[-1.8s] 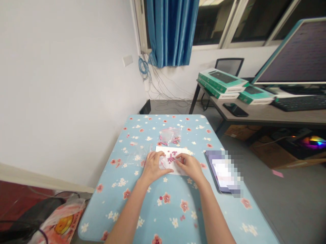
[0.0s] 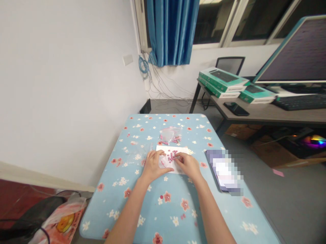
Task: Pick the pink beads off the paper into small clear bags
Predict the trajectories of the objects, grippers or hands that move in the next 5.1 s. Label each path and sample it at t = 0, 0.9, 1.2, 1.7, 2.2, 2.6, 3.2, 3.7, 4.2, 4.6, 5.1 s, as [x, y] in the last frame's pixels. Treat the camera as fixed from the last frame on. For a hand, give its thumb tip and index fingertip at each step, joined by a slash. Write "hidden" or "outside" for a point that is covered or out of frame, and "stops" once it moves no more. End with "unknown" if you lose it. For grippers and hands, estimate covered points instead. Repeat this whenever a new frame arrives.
right hand: [177, 159]/[175, 157] [176, 158]/[174, 158] [173, 158]/[173, 158] [168, 162]/[167, 161] [177, 159]/[176, 157] [175, 160]/[174, 160] [171, 161]/[170, 161] [171, 161]/[169, 161] [174, 161]/[174, 161] [174, 162]/[173, 162] [171, 161]/[171, 162]

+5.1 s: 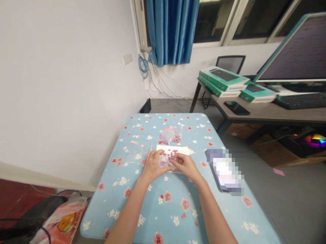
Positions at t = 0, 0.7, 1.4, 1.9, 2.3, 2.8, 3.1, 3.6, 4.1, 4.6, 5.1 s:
small clear bag of pink beads: [163, 161] [163, 162] [163, 162] [163, 162] [163, 162] [154, 158] [161, 161] [167, 159] [168, 162] stops
left hand: [171, 169]/[165, 154] [171, 169]/[164, 154] [172, 169]/[165, 153] [171, 169]/[165, 153] [171, 169]/[164, 153] [147, 155]/[150, 145] [154, 155]/[159, 148] [167, 160]/[165, 148] [163, 158]/[165, 149] [166, 160]/[161, 150] [164, 157]/[160, 147]
right hand: [172, 161]/[172, 161] [175, 161]/[174, 161] [172, 163]/[172, 163] [170, 161]/[170, 162] [173, 159]/[173, 158] [170, 159]/[169, 159] [164, 165]/[166, 166] [170, 159]/[173, 161] [174, 157]/[175, 159] [171, 159]/[172, 162] [173, 157]/[173, 163]

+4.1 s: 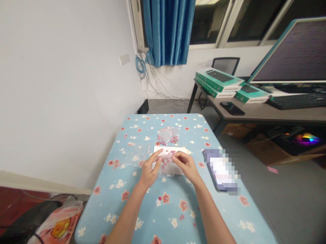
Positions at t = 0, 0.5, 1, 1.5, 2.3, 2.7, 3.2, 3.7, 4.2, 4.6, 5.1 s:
small clear bag of pink beads: [166, 163] [165, 165] [165, 163] [165, 161] [164, 134] stops
small clear plastic bag: hidden hidden hidden hidden hidden hidden [143, 153] [145, 151] [150, 154] [159, 161] [159, 160]
left hand: [161, 159]/[163, 150] [164, 161]/[159, 151] [161, 158]/[158, 148] [159, 157]/[152, 143] [147, 149]/[148, 146] [146, 148]/[147, 146] [151, 151]/[151, 146] [148, 158]/[150, 142] [157, 162]/[157, 143] [165, 167]/[161, 150] [165, 168]/[161, 150]
right hand: [172, 158]/[172, 160] [168, 160]/[170, 163] [170, 158]/[171, 164] [171, 156]/[170, 161] [167, 125]/[169, 125] [183, 142]/[183, 141] [181, 151]/[179, 150] [180, 152]/[178, 150] [179, 154]/[177, 150] [176, 152]/[175, 149] [176, 152]/[175, 151]

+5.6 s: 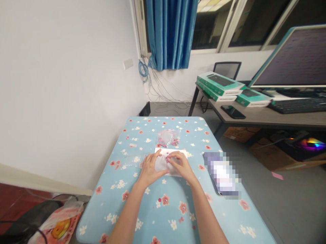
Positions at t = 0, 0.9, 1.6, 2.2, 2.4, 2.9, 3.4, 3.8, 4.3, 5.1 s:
right hand: [169, 159]/[167, 158] [175, 156]/[175, 154] [176, 157]/[174, 155] [174, 156]/[174, 156] [171, 159]/[170, 158] [170, 160]/[169, 160] [175, 158]/[173, 156] [175, 158]/[173, 158] [173, 158]/[172, 158] [168, 161]/[167, 160]

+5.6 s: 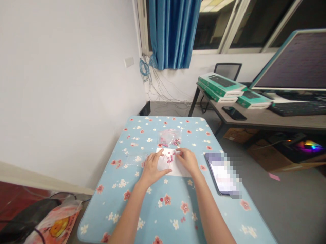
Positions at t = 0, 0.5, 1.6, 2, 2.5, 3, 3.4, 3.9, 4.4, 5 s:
small clear plastic bag: [162, 163] [162, 163] [162, 163] [161, 163] [162, 163] [162, 164] [161, 163] [151, 162] [163, 163] [165, 164]
left hand: [169, 170]/[164, 150] [169, 170]/[164, 150] [169, 170]/[164, 150] [169, 170]/[164, 150] [169, 171]/[164, 150] [170, 172]/[165, 150] [169, 168]/[161, 149] [146, 151]/[151, 144] [169, 167]/[163, 150] [171, 170]/[167, 153]
right hand: [178, 155]/[176, 151] [177, 155]/[175, 154] [178, 157]/[177, 156] [189, 155]/[187, 153] [192, 172]/[190, 173] [181, 166]/[180, 166] [174, 157]/[173, 157] [174, 162]/[173, 162] stops

